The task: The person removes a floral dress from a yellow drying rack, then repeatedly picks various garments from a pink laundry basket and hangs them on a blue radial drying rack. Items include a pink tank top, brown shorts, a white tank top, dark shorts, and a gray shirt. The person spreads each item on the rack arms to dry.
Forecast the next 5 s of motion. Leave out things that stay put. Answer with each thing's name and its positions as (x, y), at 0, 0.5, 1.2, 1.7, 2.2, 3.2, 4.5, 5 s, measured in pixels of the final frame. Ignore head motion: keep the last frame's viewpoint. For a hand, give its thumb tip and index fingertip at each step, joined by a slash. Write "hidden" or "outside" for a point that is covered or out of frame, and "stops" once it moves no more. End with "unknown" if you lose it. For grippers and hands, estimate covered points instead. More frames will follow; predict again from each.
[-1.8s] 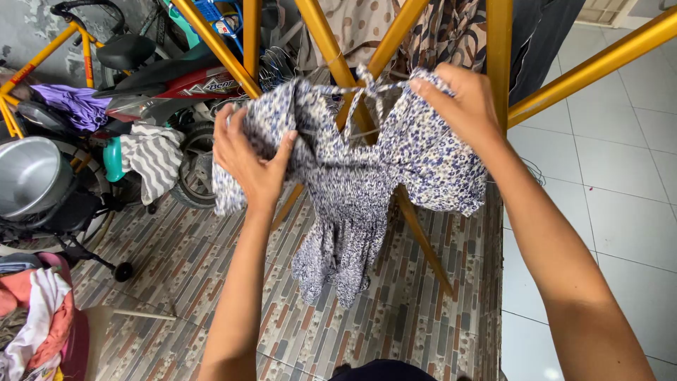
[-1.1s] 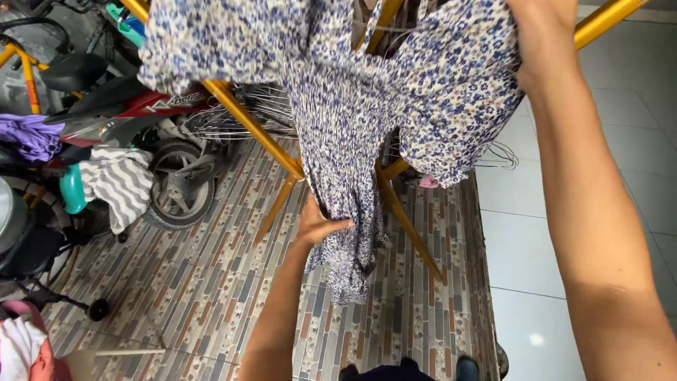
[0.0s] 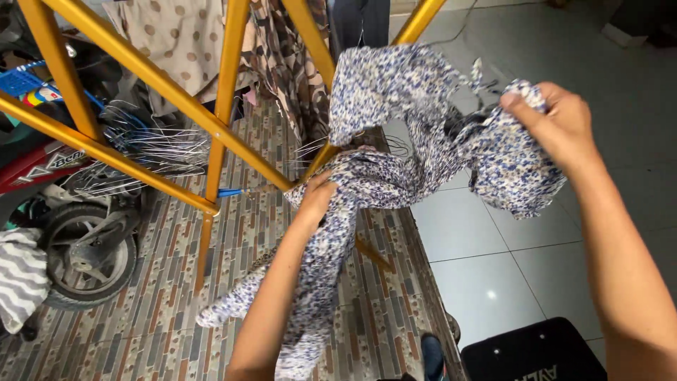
blue floral dress on a wire hanger: (418, 164) (495, 188) (527, 141) (439, 74) (377, 35) (315, 42) (302, 55) (315, 74)
left hand: (336, 184)/(331, 172) (528, 160)/(517, 142) (366, 121)/(372, 118) (328, 82)/(329, 78) (326, 77)/(324, 74) (332, 61)/(330, 66) (294, 54)/(285, 61) (288, 54)/(276, 60)
right hand: (506, 101)/(523, 116) (525, 189)/(547, 163) (536, 98)/(543, 83) (454, 32)/(453, 17) (419, 6)/outside outside outside outside

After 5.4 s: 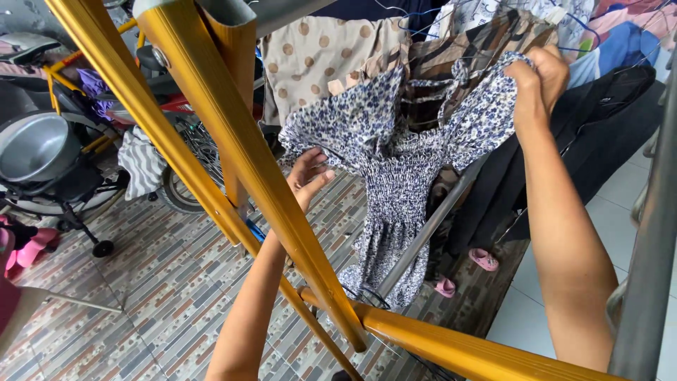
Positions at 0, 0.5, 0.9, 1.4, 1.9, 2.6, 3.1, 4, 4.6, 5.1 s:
blue floral dress on a wire hanger: (400, 185) (394, 160) (387, 173) (392, 173) (392, 173) (392, 173) (392, 173) (392, 173) hidden hidden
left hand: (330, 175)/(320, 150) (302, 158)/(300, 162) (311, 173)/(309, 172) (325, 206)/(323, 206) (305, 242)/(306, 240) (243, 307)/(247, 304) (188, 360)/(192, 357) (15, 339)/(13, 337) outside outside
right hand: (509, 67)/(527, 84) (492, 36)/(514, 51) (475, 67)/(507, 52) (484, 127)/(506, 118) (439, 175)/(450, 172) (425, 299)/(441, 301) outside (78, 275)/(83, 272) outside outside

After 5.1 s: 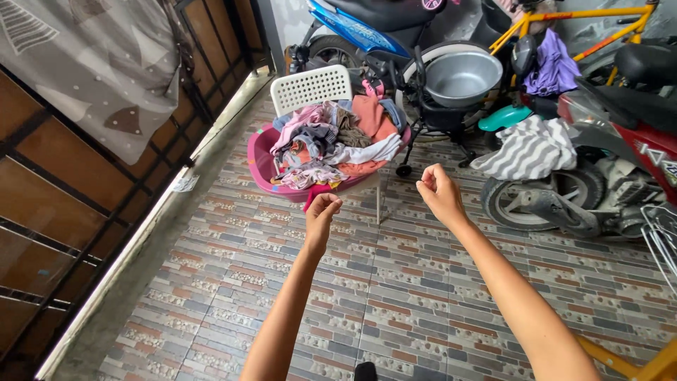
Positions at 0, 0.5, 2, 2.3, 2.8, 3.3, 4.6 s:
pink tank top: (299, 121) (299, 121) (299, 121) (309, 113) (309, 101) (330, 70) (401, 121)
left hand: (340, 200)/(338, 198) (290, 174)/(292, 171) (294, 105)/(292, 102) (297, 104)/(294, 96) (292, 71)/(295, 77) (330, 5)/(331, 12) (427, 78)/(430, 77)
right hand: (419, 185)/(426, 181) (360, 152)/(362, 147) (331, 87)/(332, 86) (330, 89)/(331, 89) (334, 84)/(335, 83) (339, 46)/(345, 29) (425, 77)/(423, 72)

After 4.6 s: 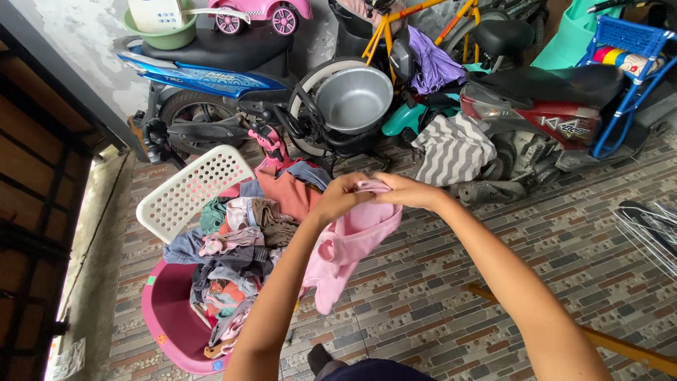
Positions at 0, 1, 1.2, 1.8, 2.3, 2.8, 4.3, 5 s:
pink tank top: (349, 235) (373, 227) (382, 224) (425, 214) (444, 273) (500, 206) (628, 90) outside
left hand: (374, 195)/(375, 192) (311, 200)/(312, 207) (329, 160)/(334, 162) (364, 214)/(365, 218) (434, 183)/(435, 172) (480, 159)/(484, 154) (634, 55)/(647, 53) outside
right hand: (376, 203)/(364, 190) (435, 181)/(432, 191) (454, 154)/(451, 159) (468, 255)/(470, 256) (524, 195)/(515, 201) (571, 173)/(564, 174) outside outside

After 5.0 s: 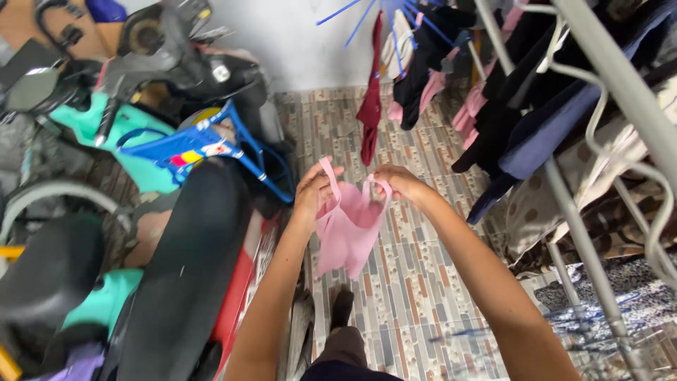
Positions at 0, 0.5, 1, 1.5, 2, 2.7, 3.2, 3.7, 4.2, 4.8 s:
pink tank top: (347, 231) (371, 189) (340, 166) (321, 139) (302, 103) (320, 77) (334, 86) (324, 92) stops
left hand: (328, 180)/(331, 161) (338, 109)/(344, 103) (303, 88)/(308, 83) (289, 50)/(290, 39) (272, 1)/outside outside outside outside/(294, 6) (263, 42)/(264, 44) (190, 123)/(189, 125)
right hand: (373, 178)/(370, 177) (374, 111)/(372, 115) (349, 83)/(347, 86) (320, 31)/(318, 36) outside outside outside outside outside (200, 73)/(199, 72)

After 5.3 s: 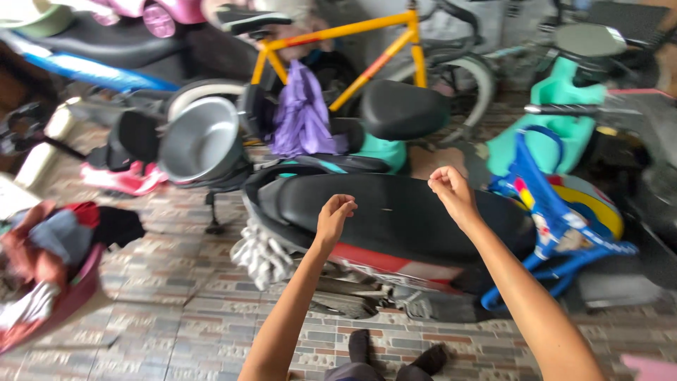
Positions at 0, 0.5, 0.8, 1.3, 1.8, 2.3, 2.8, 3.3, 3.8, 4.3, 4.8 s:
left hand: (352, 203)/(354, 200) (230, 237)/(232, 233) (187, 265)/(188, 260) (78, 311)/(80, 307) outside outside outside outside outside outside outside
right hand: (430, 183)/(432, 179) (300, 181)/(301, 178) (251, 191)/(251, 187) (149, 225)/(147, 221) (28, 283)/(27, 280) outside outside outside outside outside outside

